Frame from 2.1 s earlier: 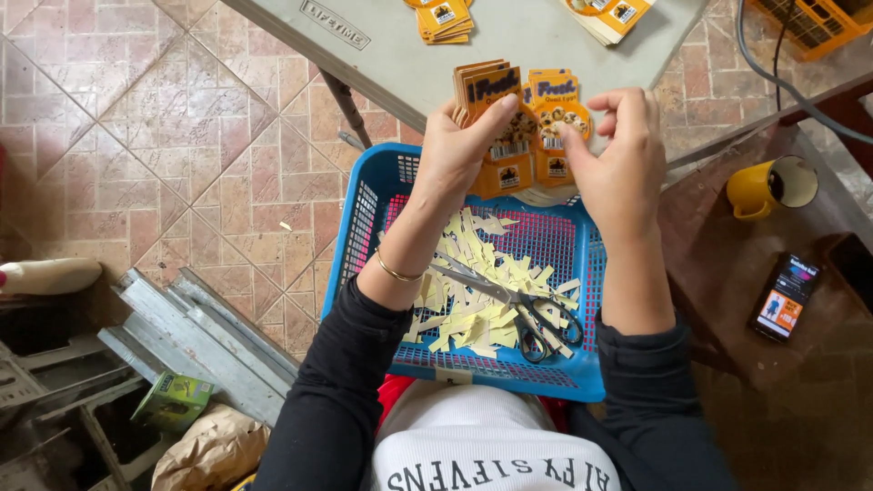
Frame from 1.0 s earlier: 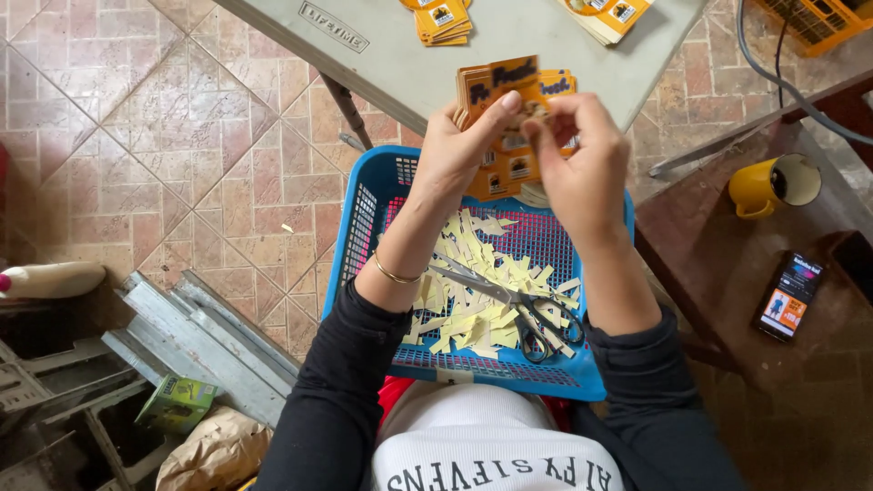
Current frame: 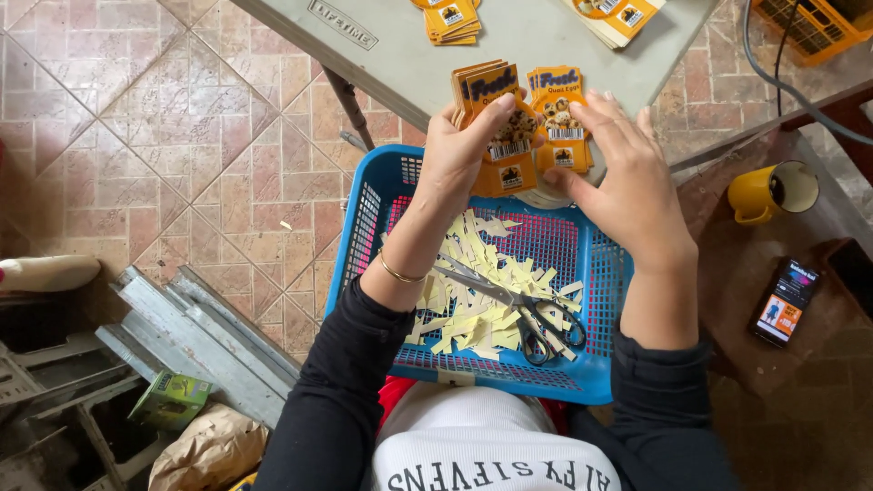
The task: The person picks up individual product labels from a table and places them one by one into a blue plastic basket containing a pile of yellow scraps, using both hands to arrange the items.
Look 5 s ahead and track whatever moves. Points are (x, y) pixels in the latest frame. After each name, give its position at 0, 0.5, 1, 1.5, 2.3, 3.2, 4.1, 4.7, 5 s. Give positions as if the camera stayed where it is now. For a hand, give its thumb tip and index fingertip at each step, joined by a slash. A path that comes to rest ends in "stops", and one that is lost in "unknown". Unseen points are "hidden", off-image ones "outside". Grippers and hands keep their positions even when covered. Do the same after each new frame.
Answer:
thick stack of orange labels: (496, 128) (497, 127) (500, 127) (490, 125) (486, 131) (506, 142) (477, 132) (481, 135) (504, 142)
small pile of orange labels: (559, 123) (517, 12) stops
small pile of orange labels: hidden hidden hidden (569, 114) (568, 132) (575, 124) stops
left hand: (509, 98)/(518, 91) (509, 97)/(516, 89) (513, 97)/(516, 91) (500, 108)/(505, 99) (504, 111)/(502, 106) (526, 117)/(527, 119) (493, 107)/(499, 106) (499, 109)/(508, 104) (521, 114)/(511, 120)
right hand: (544, 171)/(571, 103) (511, 56)/(525, 1) (532, 35)/(531, 21) (569, 99)/(580, 84) (567, 120)/(591, 100) (541, 125)/(552, 115) (574, 119)/(592, 109) (564, 122)/(587, 106) (528, 130)/(545, 125)

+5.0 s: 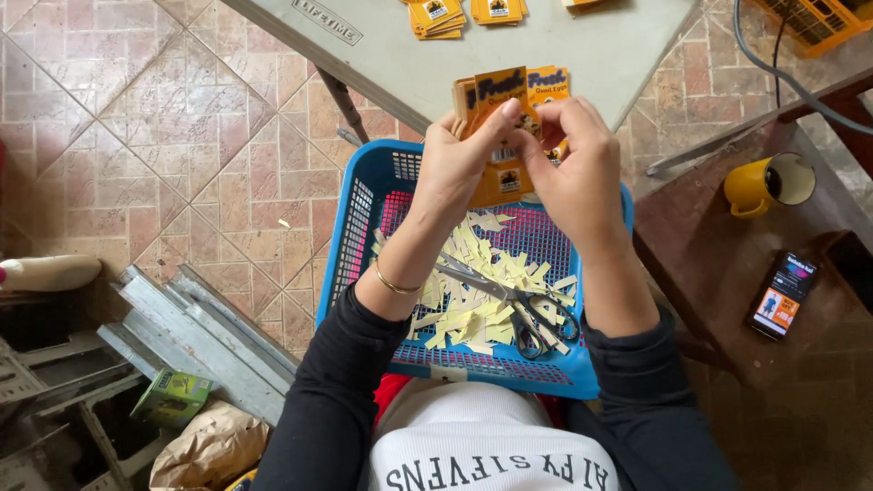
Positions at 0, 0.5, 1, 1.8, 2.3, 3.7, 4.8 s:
thick stack of orange labels: (494, 136) (489, 132) (476, 133) (492, 135) (452, 125) (462, 126) (516, 135)
small pile of orange labels: (548, 104) (548, 104) (548, 104) (548, 104) (548, 104) (598, 11) (606, 14)
left hand: (510, 108)/(502, 115) (502, 104)/(504, 110) (490, 103)/(495, 105) (509, 105)/(510, 116) (469, 92)/(481, 92) (479, 90)/(488, 94) (519, 126)/(536, 104)
right hand: (517, 124)/(534, 119) (534, 118)/(551, 110) (557, 110)/(574, 105) (505, 135)/(527, 123) (535, 146)/(567, 90) (588, 34)/outside (538, 116)/(532, 105)

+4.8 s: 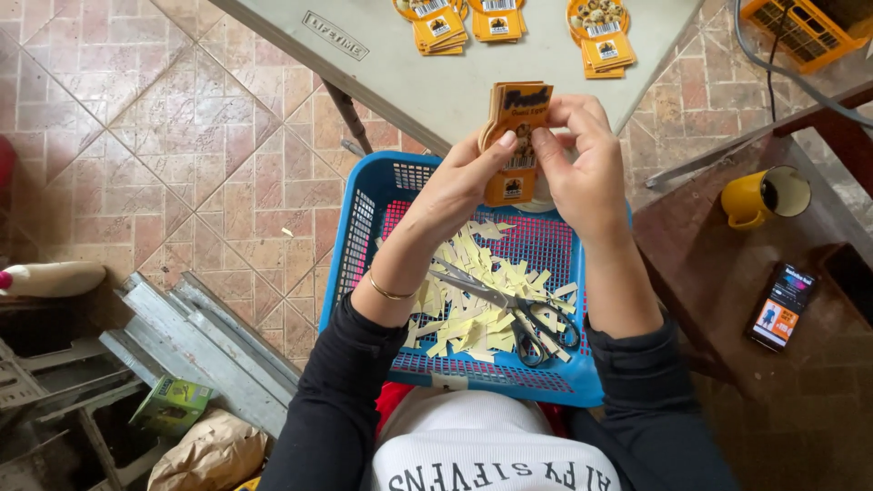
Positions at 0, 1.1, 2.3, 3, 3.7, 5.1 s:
thick stack of orange labels: (516, 142) (495, 135) (482, 135) (451, 128) (471, 127) (486, 143)
small pile of orange labels: hidden (537, 109) (537, 109) (528, 132) (535, 130) (537, 133)
left hand: (518, 132)/(534, 112) (512, 123)/(512, 111) (503, 120)/(498, 111) (474, 112)/(475, 108) (495, 131)/(493, 131) (492, 166)/(498, 159)
right hand: (536, 123)/(531, 113) (530, 126)/(540, 120) (522, 130)/(545, 108) (543, 134)/(557, 107) (554, 136)/(556, 104) (544, 140)/(549, 101)

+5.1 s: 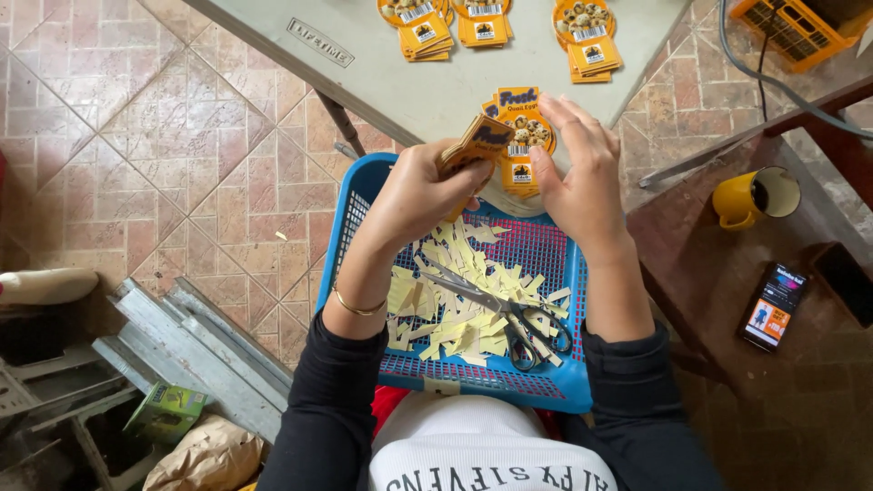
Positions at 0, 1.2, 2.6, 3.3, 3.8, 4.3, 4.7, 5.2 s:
thick stack of orange labels: (475, 147) (464, 140) (475, 145) (468, 147) (456, 142) (480, 152) (453, 141) (469, 147)
left hand: (481, 170)/(487, 163) (488, 127)/(490, 121) (501, 133)/(495, 130) (495, 135)/(492, 130) (483, 125)/(482, 126) (499, 137)/(495, 138) (477, 126)/(474, 126) (488, 131)/(487, 133)
right hand: (533, 144)/(538, 104) (528, 136)/(549, 134) (515, 138)/(522, 125) (538, 131)/(543, 123) (546, 131)/(558, 130) (505, 145)/(518, 144) (543, 135)/(561, 124) (528, 135)/(541, 139)

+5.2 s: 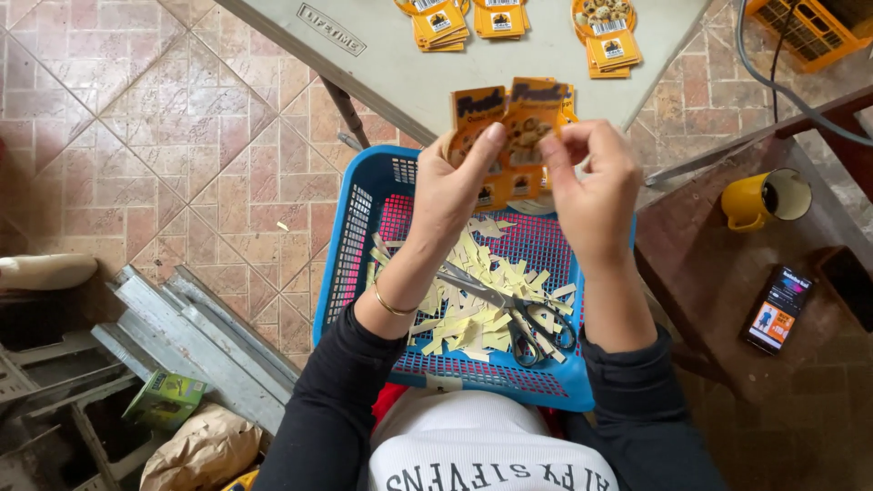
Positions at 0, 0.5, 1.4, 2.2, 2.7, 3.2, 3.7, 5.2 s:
thick stack of orange labels: (480, 146) (475, 145) (451, 133) (444, 126) (453, 126) (458, 128) (460, 126) (490, 148)
small pile of orange labels: (543, 134) (543, 134) (530, 135) (510, 142) (600, 6) hidden hidden hidden
left hand: (501, 131)/(499, 132) (499, 131)/(495, 130) (470, 120)/(472, 113) (462, 105)/(460, 112) (471, 113)/(476, 112) (483, 109)/(475, 122) (485, 108)/(477, 118) (506, 134)/(503, 137)
right hand: (542, 135)/(554, 139) (551, 129)/(558, 132) (490, 169)/(546, 98) (500, 183)/(496, 139) (597, 38)/(583, 0) unknown

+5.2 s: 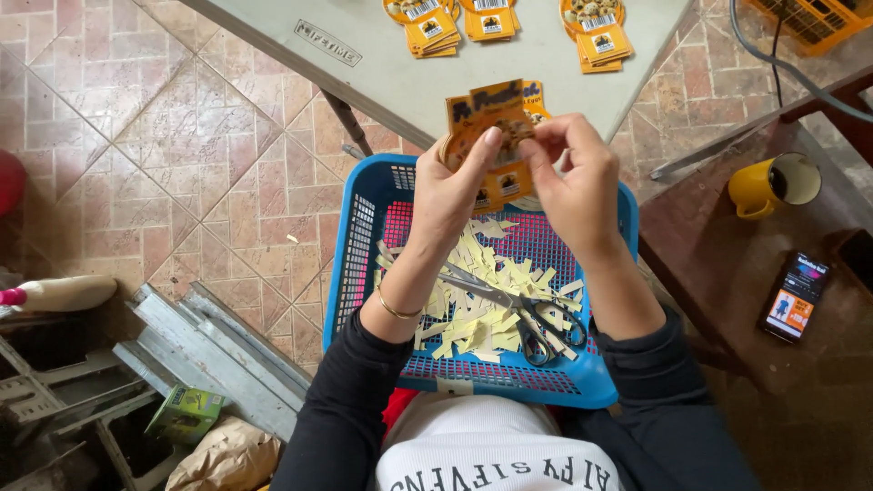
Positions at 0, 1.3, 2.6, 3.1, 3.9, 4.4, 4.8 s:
thick stack of orange labels: (483, 147) (457, 140) (455, 147) (483, 153) (478, 151) (461, 148) (481, 152)
left hand: (497, 133)/(496, 136) (478, 125)/(479, 120) (474, 127)/(483, 126) (499, 136)/(498, 138) (498, 133)/(494, 138) (481, 130)/(482, 128) (493, 133)/(495, 138)
right hand: (520, 141)/(530, 132) (552, 121)/(565, 110) (548, 131)/(556, 124) (503, 151)/(521, 136) (498, 150)/(515, 131) (551, 128)/(573, 108) (510, 147)/(527, 133)

